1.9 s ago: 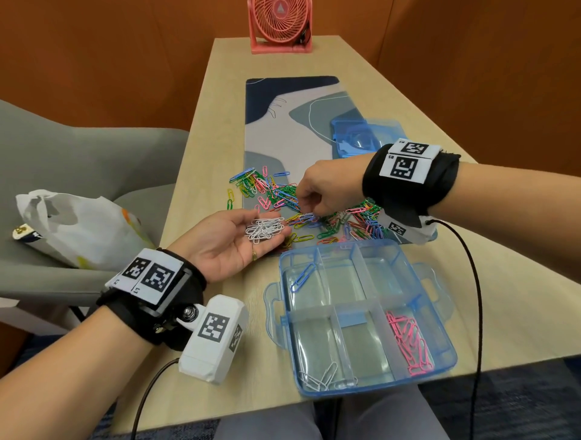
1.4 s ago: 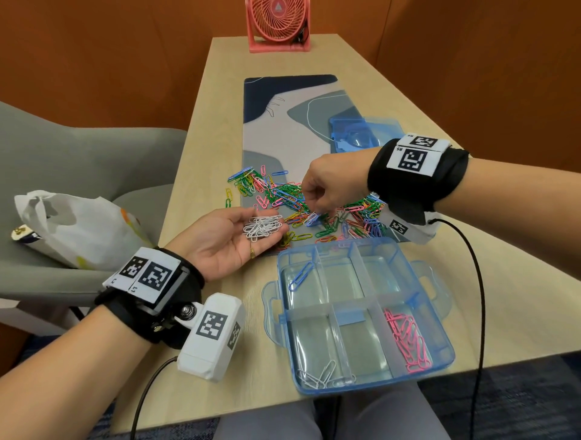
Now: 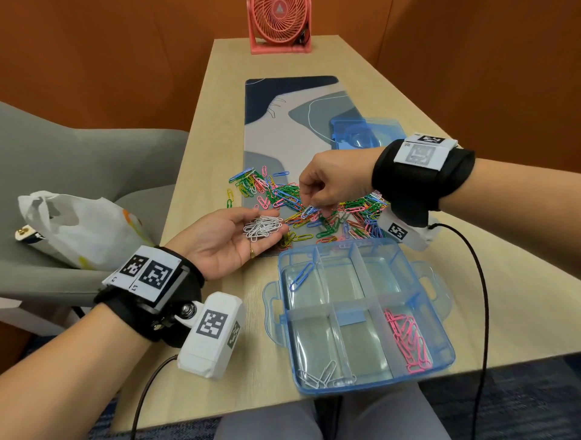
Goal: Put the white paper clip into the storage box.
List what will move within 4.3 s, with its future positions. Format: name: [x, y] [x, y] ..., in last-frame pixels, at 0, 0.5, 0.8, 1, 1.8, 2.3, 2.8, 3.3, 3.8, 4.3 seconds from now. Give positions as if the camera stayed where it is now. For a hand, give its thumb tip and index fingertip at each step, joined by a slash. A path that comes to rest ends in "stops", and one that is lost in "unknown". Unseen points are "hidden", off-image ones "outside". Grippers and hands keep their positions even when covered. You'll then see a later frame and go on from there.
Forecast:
bunch of white paper clips: [262, 227] [262, 227] [264, 231] [275, 242] [313, 340] [304, 331] stops
tangled blue paper clips: [309, 213] [314, 219] [311, 224] [313, 224] hidden hidden [313, 223] [312, 223] [307, 227] hidden
left hand: [260, 214]/[281, 217] [260, 213]/[280, 216] [270, 218]/[285, 215] [282, 234]/[302, 233] [329, 306]/[342, 309] [311, 288]/[326, 300] [280, 233]/[289, 244] [266, 214]/[270, 219] [258, 218]/[266, 222] [260, 216]/[267, 217]
right hand: [315, 201]/[308, 207] [311, 206]/[312, 209] [313, 215]/[314, 216] [325, 232]/[327, 229] [333, 231]/[332, 242] [324, 226]/[320, 231] [328, 210]/[324, 216] [315, 220]/[307, 216] [315, 218]/[311, 219] [317, 208]/[315, 206]

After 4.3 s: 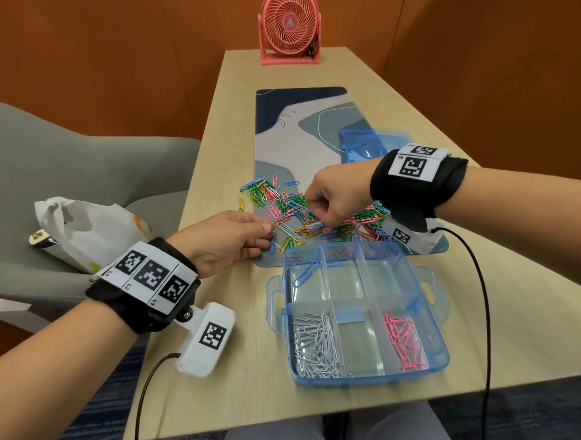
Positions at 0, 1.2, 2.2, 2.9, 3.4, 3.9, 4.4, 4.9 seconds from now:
tangled blue paper clips: hidden [297, 208] [297, 201] [294, 202] [292, 199] [288, 197] [286, 197] [283, 196]
left hand: [271, 226]/[279, 227] [282, 209]/[284, 210] [284, 212]/[286, 215] [286, 211]/[285, 214] [288, 207]/[288, 187] [281, 192]/[280, 197] [282, 202]/[283, 204] [281, 206]/[280, 201]
right hand: [328, 219]/[327, 217] [311, 206]/[304, 206] [313, 202]/[306, 199] [301, 198]/[298, 198] [298, 207]/[292, 197] [295, 205]/[289, 195] [290, 201]/[291, 209] [290, 197]/[294, 203]

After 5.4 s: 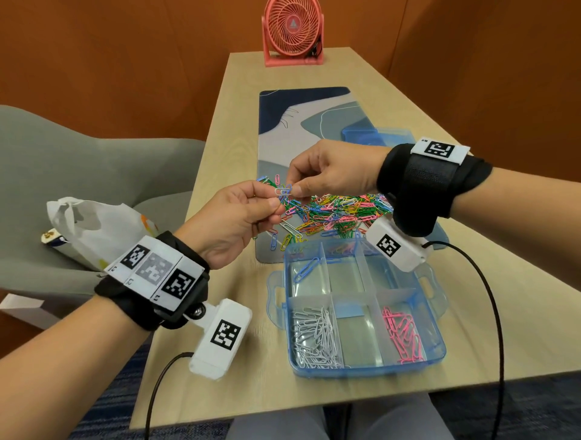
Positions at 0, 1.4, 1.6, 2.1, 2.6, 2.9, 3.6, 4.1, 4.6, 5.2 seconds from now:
left hand: [278, 202]/[276, 197] [275, 203]/[276, 210] [273, 201]/[278, 207] [276, 198]/[280, 206] [278, 200]/[281, 195] [279, 204]/[282, 205] [266, 193]/[270, 197] [270, 196]/[274, 200] [275, 199]/[276, 204] [276, 200]/[276, 205]
right hand: [291, 193]/[293, 197] [288, 190]/[287, 192] [288, 186]/[285, 189] [287, 188]/[286, 189] [288, 191]/[288, 189] [287, 187]/[283, 191] [302, 201]/[292, 196] [299, 198]/[296, 200] [300, 196]/[293, 198] [290, 187]/[286, 188]

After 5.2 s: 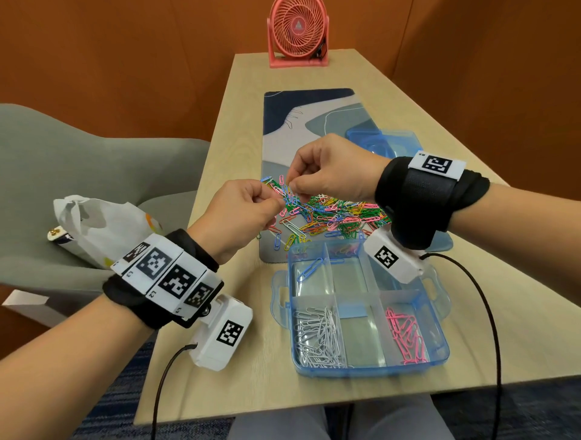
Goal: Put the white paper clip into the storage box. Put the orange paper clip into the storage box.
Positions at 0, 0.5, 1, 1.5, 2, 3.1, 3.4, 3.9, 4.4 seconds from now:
tangled blue paper clips: [287, 194] [288, 195] [284, 205] [281, 202] [311, 254] [312, 274] stops
left hand: [281, 200]/[281, 205] [281, 197]/[283, 204] [277, 205]/[278, 209] [276, 201]/[276, 205] [307, 252]/[309, 251] [274, 243]/[278, 235] [273, 224]/[280, 221] [272, 193]/[296, 207] [266, 196]/[284, 202]
right hand: [295, 188]/[290, 189] [300, 198]/[285, 184] [295, 183]/[287, 168] [306, 191]/[298, 179] [340, 218]/[328, 214] [321, 221]/[315, 220] [318, 229]/[319, 225] [291, 198]/[290, 197] [314, 217]/[307, 218]

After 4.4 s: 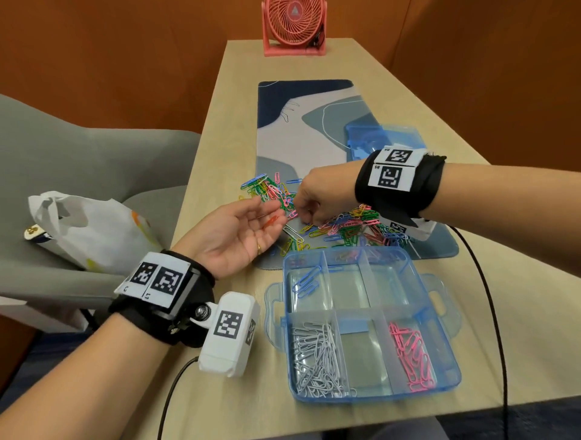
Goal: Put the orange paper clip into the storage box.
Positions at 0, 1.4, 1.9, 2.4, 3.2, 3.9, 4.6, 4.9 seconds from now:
bunch of orange paper clips: [271, 220] [247, 201] [252, 217] [265, 221] [266, 222] [267, 222] [278, 227] [251, 215]
left hand: [261, 197]/[281, 204] [229, 182]/[256, 184] [243, 196]/[263, 204] [256, 203]/[276, 207] [257, 203]/[280, 211] [259, 202]/[283, 211] [264, 201]/[293, 212] [237, 193]/[263, 203]
right hand: [313, 220]/[305, 220] [296, 208]/[287, 209] [287, 215]/[289, 219] [269, 209]/[263, 208] [328, 223]/[325, 222] [329, 218]/[329, 222] [281, 208]/[266, 204] [297, 202]/[287, 204]

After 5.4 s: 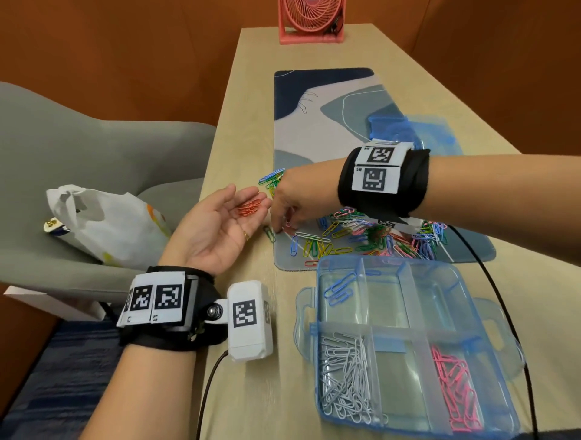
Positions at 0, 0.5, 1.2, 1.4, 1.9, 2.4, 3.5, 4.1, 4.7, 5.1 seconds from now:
bunch of orange paper clips: [250, 207] [258, 213] [269, 218] [270, 218] [271, 218] [281, 222] [288, 226] [286, 225] [286, 224] [291, 227]
left hand: [235, 185]/[259, 192] [248, 190]/[271, 200] [260, 193]/[288, 201] [260, 194]/[286, 201] [261, 193]/[286, 202] [272, 197]/[300, 208] [290, 208]/[305, 215] [274, 198]/[301, 206] [276, 197]/[303, 206] [281, 198]/[309, 211]
right hand: [290, 223]/[273, 231] [293, 206]/[294, 206] [312, 262]/[303, 261] [316, 253]/[312, 247] [322, 240]/[319, 232] [305, 218]/[298, 216] [380, 231]/[372, 244] [367, 237]/[367, 239] [360, 247]/[356, 241] [345, 220]/[344, 220]

